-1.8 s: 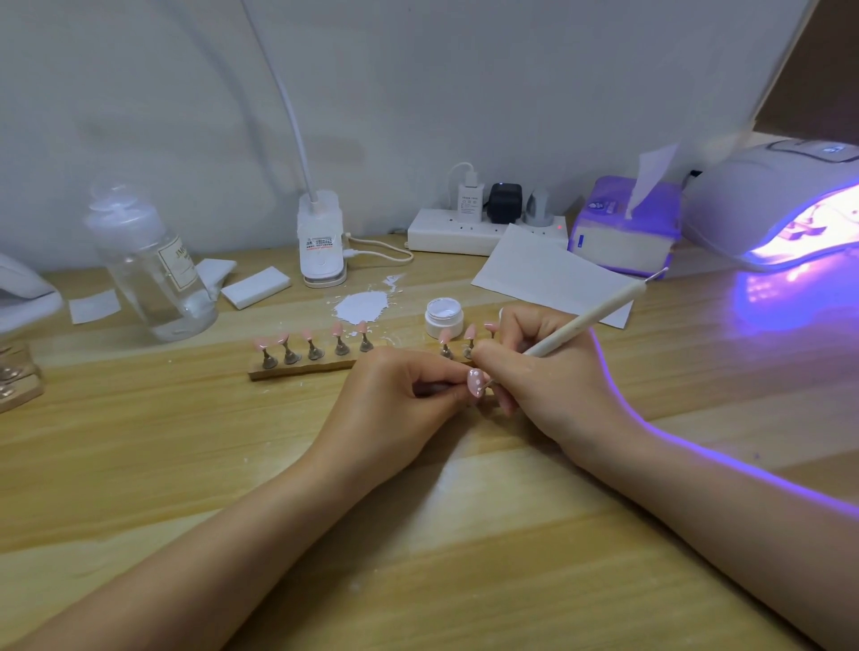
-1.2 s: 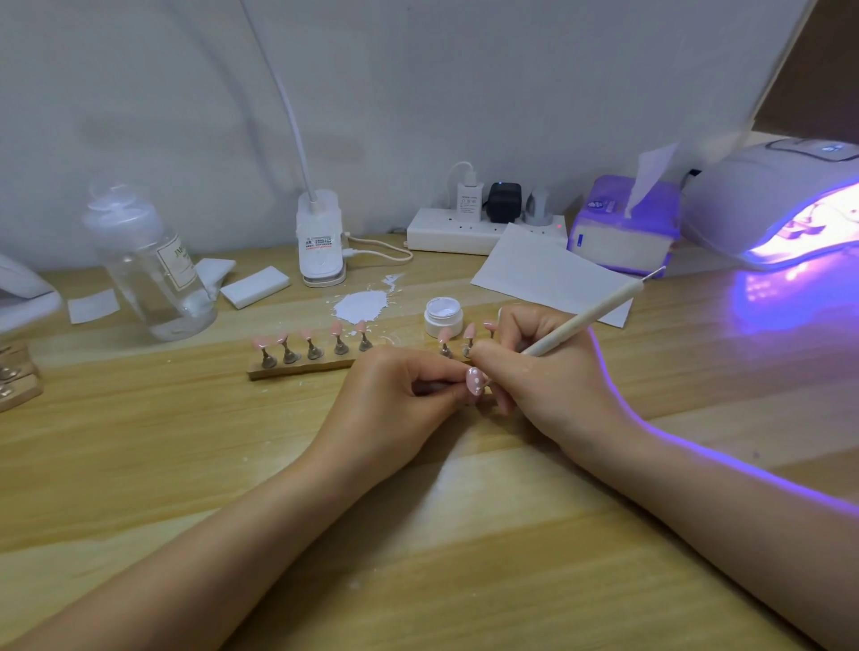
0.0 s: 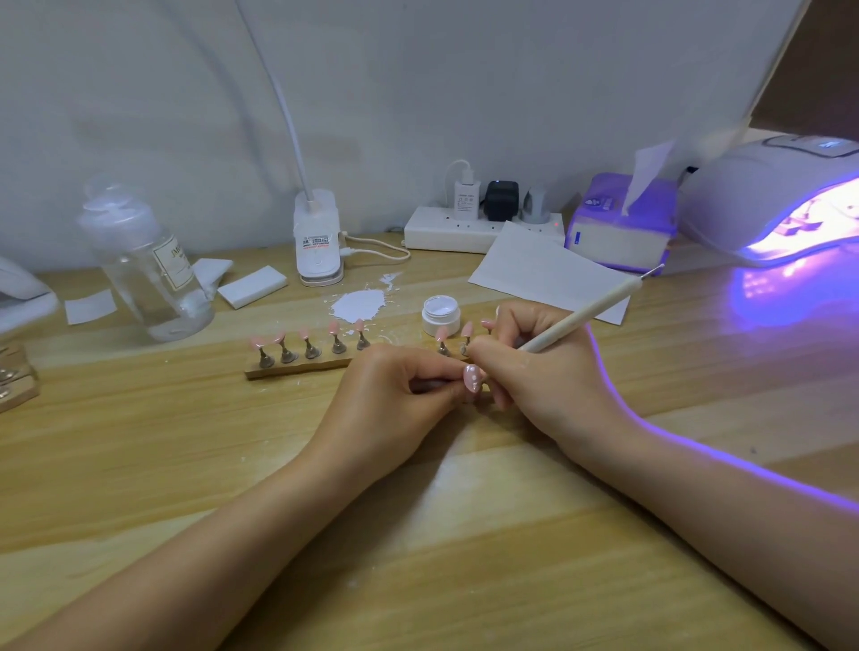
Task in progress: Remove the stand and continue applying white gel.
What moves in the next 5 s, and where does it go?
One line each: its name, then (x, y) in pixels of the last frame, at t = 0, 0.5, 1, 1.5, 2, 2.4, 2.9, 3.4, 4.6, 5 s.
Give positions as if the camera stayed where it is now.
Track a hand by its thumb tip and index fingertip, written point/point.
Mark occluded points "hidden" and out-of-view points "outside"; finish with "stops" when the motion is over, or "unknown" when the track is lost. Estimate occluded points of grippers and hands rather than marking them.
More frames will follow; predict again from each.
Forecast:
white dotting tool: (576, 322) (600, 316) (586, 330) (576, 328) (573, 328) (574, 328) (575, 328) (574, 329) (606, 320) (606, 320)
pink false nail on metal stand: (472, 378) (469, 374) (464, 369) (466, 371) (466, 373) (467, 374) (467, 374) (466, 373) (465, 365) (414, 311)
left hand: (477, 382)/(497, 379) (472, 382)/(485, 379) (479, 370)/(488, 365) (477, 378)/(486, 375) (476, 379)/(487, 376) (478, 379)/(487, 377) (476, 379)/(489, 378) (478, 382)/(487, 378) (476, 370)/(482, 370) (428, 316)/(436, 314)
right hand: (468, 349)/(505, 371) (493, 275)/(521, 339) (459, 332)/(515, 353) (460, 358)/(509, 360) (462, 362)/(506, 361) (461, 361)/(505, 363) (462, 361)/(509, 361) (460, 364)/(511, 363) (503, 279)/(542, 325) (503, 278)/(542, 329)

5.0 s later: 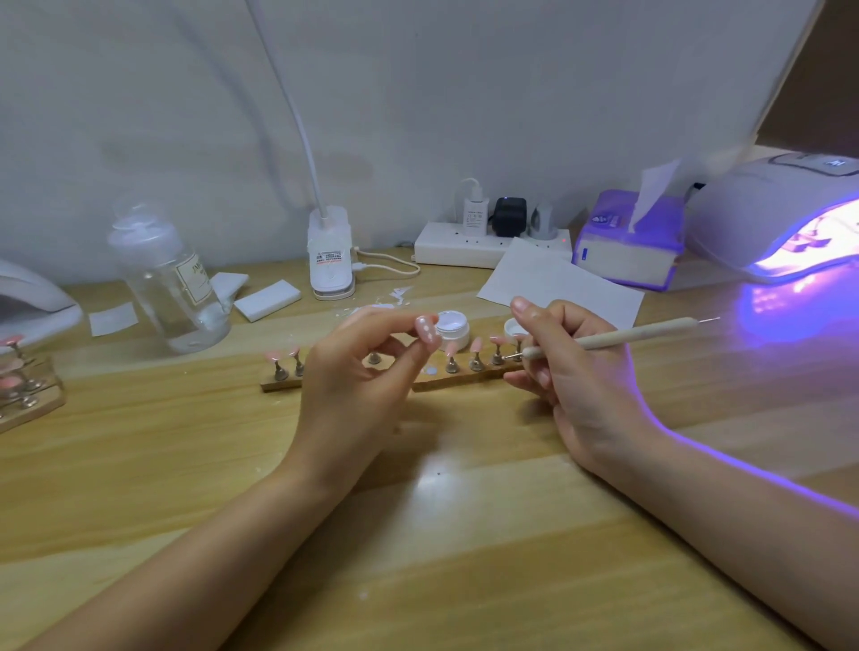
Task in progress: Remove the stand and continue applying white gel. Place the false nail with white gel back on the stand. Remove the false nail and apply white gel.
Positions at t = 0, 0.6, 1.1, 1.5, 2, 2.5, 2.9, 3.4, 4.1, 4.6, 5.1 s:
white dotting tool: (612, 338) (601, 340) (602, 339) (609, 341) (608, 342) (612, 342) (639, 292) (507, 257) (484, 264) (483, 265) (640, 279)
pink false nail on metal stand: (425, 330) (434, 354) (424, 363) stops
pink false nail on metal stand: (451, 354) (451, 354) (451, 354) (451, 354) (446, 362) (453, 350) (488, 385) (487, 396) stops
left hand: (439, 333)/(446, 332) (446, 354)/(445, 326) (456, 365)/(446, 323) (443, 381)/(446, 340) (454, 365)/(454, 348) (459, 347)/(450, 351) (490, 400)/(498, 407) (497, 395)/(489, 413) (498, 397)/(497, 408) (497, 395)/(494, 409) (498, 398)/(505, 407)
right hand: (512, 296)/(549, 346) (498, 299)/(534, 353) (498, 301)/(534, 355) (504, 299)/(545, 353) (500, 304)/(534, 354) (508, 301)/(540, 354) (547, 233)/(554, 288) (426, 281)/(465, 284) (433, 304)/(455, 301) (433, 300)/(455, 300) (523, 231)/(549, 285)

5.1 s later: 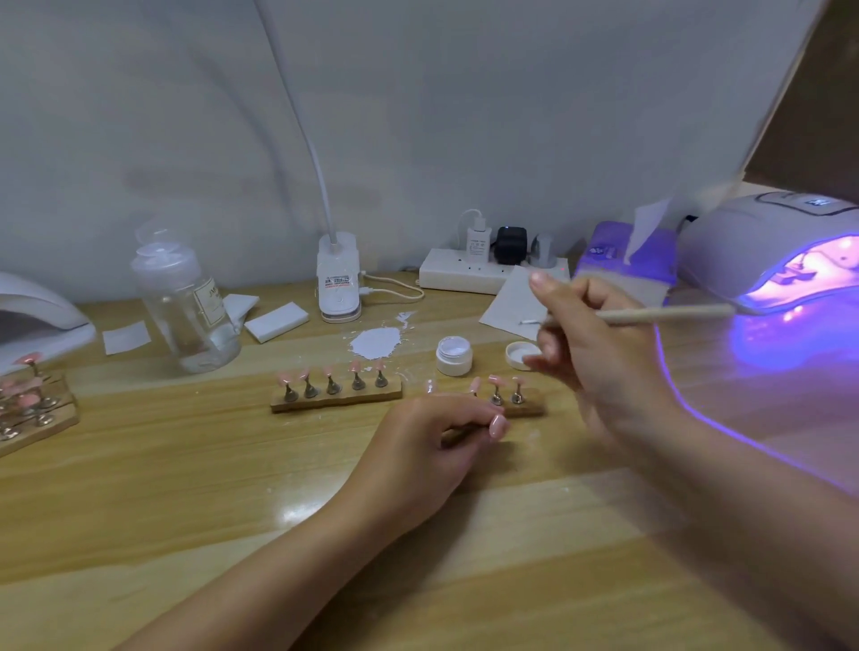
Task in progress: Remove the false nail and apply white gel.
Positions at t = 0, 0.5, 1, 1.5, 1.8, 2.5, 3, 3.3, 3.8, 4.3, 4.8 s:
white dotting tool: (634, 317) (626, 384) (605, 382) (600, 380) stops
left hand: (501, 424)/(508, 432) (494, 427)/(506, 431) (503, 428)/(530, 425) (503, 430)/(531, 429) (500, 430)/(527, 431) (498, 434)/(526, 434) (499, 435)/(525, 431) (497, 432)/(534, 428) (496, 432)/(527, 432) stops
right hand: (525, 268)/(550, 320) (509, 355)/(547, 390) (488, 379)/(549, 407) (485, 379)/(543, 406) (483, 378)/(542, 403) (487, 382)/(545, 408) (495, 387)/(540, 405) (490, 385)/(539, 405) (492, 386)/(536, 406) (494, 386)/(539, 403) (487, 387)/(540, 410)

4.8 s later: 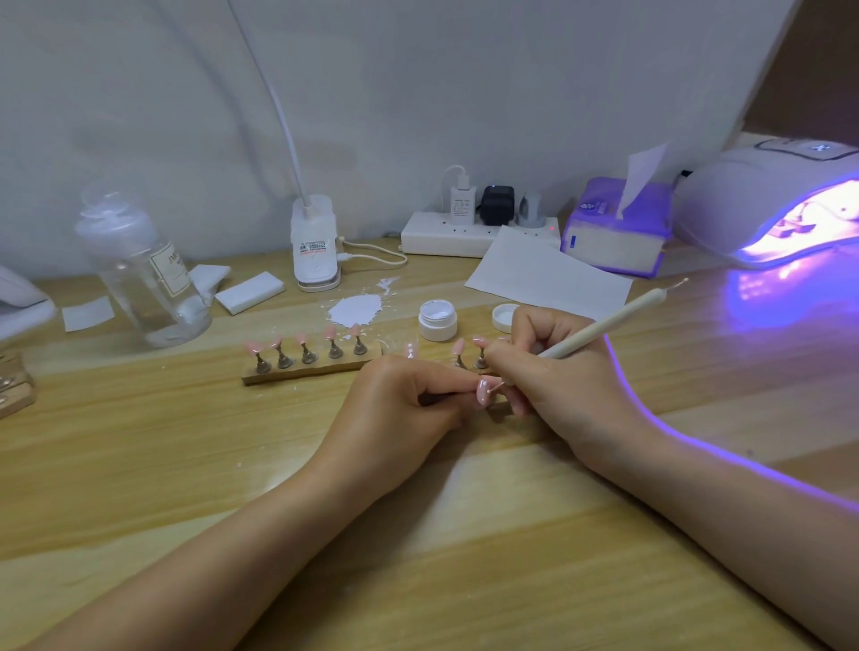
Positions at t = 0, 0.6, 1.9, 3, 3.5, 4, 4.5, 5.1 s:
left hand: (482, 397)/(513, 389) (486, 395)/(518, 395) (485, 394)/(515, 387) (488, 395)/(515, 399) (490, 394)/(518, 391) (488, 395)/(512, 403) (488, 392)/(507, 412) (487, 395)/(508, 410)
right hand: (470, 347)/(526, 368) (472, 351)/(518, 374) (473, 348)/(523, 373) (466, 349)/(513, 375) (478, 348)/(524, 376) (474, 350)/(516, 379) stops

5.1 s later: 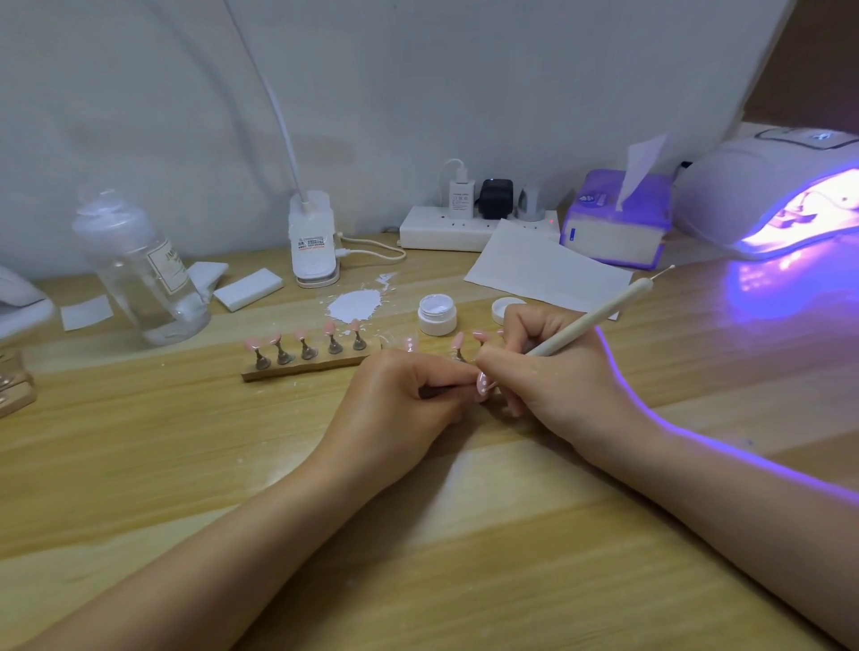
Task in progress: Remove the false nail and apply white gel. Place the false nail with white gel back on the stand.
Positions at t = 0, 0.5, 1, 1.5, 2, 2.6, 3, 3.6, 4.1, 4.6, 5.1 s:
white dotting tool: (580, 328) (582, 327) (579, 327) (581, 327) (581, 327) (587, 326) (638, 320) (629, 319) (624, 319) stops
pink false nail on metal stand: (482, 384) (483, 383) (482, 384) (483, 384) (482, 382) (484, 382) (487, 374) (444, 330) (443, 347) (435, 343) (433, 344)
left hand: (487, 388)/(508, 403) (488, 387)/(512, 396) (487, 387)/(508, 400) (489, 387)/(509, 396) (488, 386)/(513, 393) (486, 386)/(513, 384) (495, 375)/(505, 368) (460, 335)/(454, 293) (450, 346)/(458, 300) (449, 348)/(461, 307) (471, 351)/(481, 314)
right hand: (468, 342)/(514, 374) (470, 343)/(515, 370) (468, 346)/(511, 375) (469, 344)/(510, 372) (475, 349)/(512, 374) (473, 338)/(522, 364) (518, 298)/(569, 332) (514, 299)/(555, 331) (507, 302)/(552, 337) (502, 305)/(548, 342) (503, 309)/(547, 340)

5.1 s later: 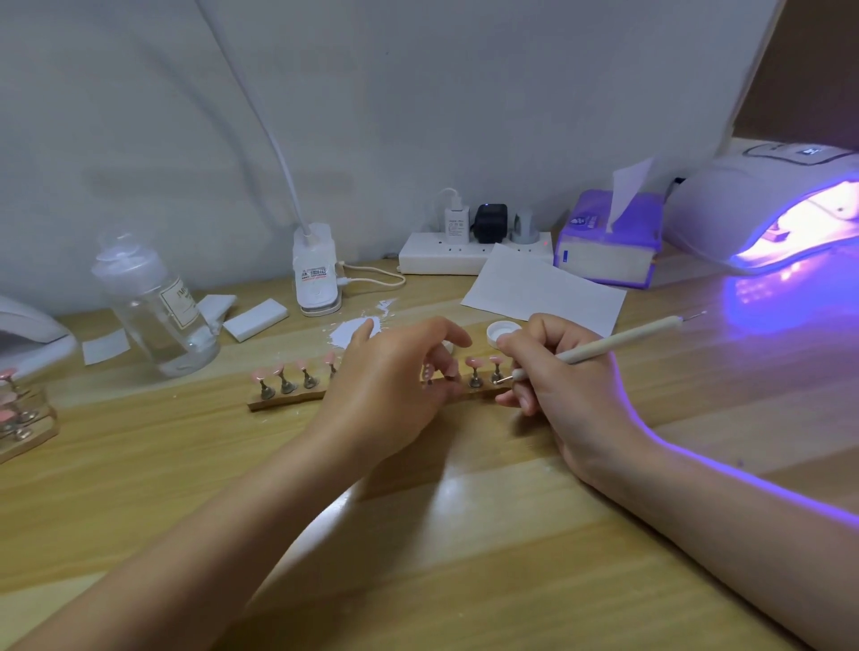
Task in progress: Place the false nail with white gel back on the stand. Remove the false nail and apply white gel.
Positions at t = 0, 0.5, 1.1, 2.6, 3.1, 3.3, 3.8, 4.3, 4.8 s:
white dotting tool: (600, 346) (600, 348) (600, 348) (517, 242) (467, 271) (460, 275) (460, 274) (588, 261) (605, 364)
pink false nail on metal stand: (452, 372) (452, 374) (454, 376) (470, 399) (471, 400) (471, 402) (471, 402) (474, 402) (478, 405)
left hand: (464, 377)/(472, 341) (457, 373)/(476, 343) (456, 365)/(488, 330) (497, 405)/(503, 406) (493, 406)/(501, 413) (494, 408)/(502, 414) (498, 407)/(502, 413) (496, 403)/(502, 412) (487, 415)/(504, 414)
right hand: (492, 336)/(533, 367) (491, 336)/(531, 368) (492, 334)/(536, 369) (432, 238)/(455, 264) (422, 307)/(442, 306) (416, 309)/(437, 308) (417, 307)/(438, 306) (486, 227)/(500, 279) (477, 332)/(519, 378)

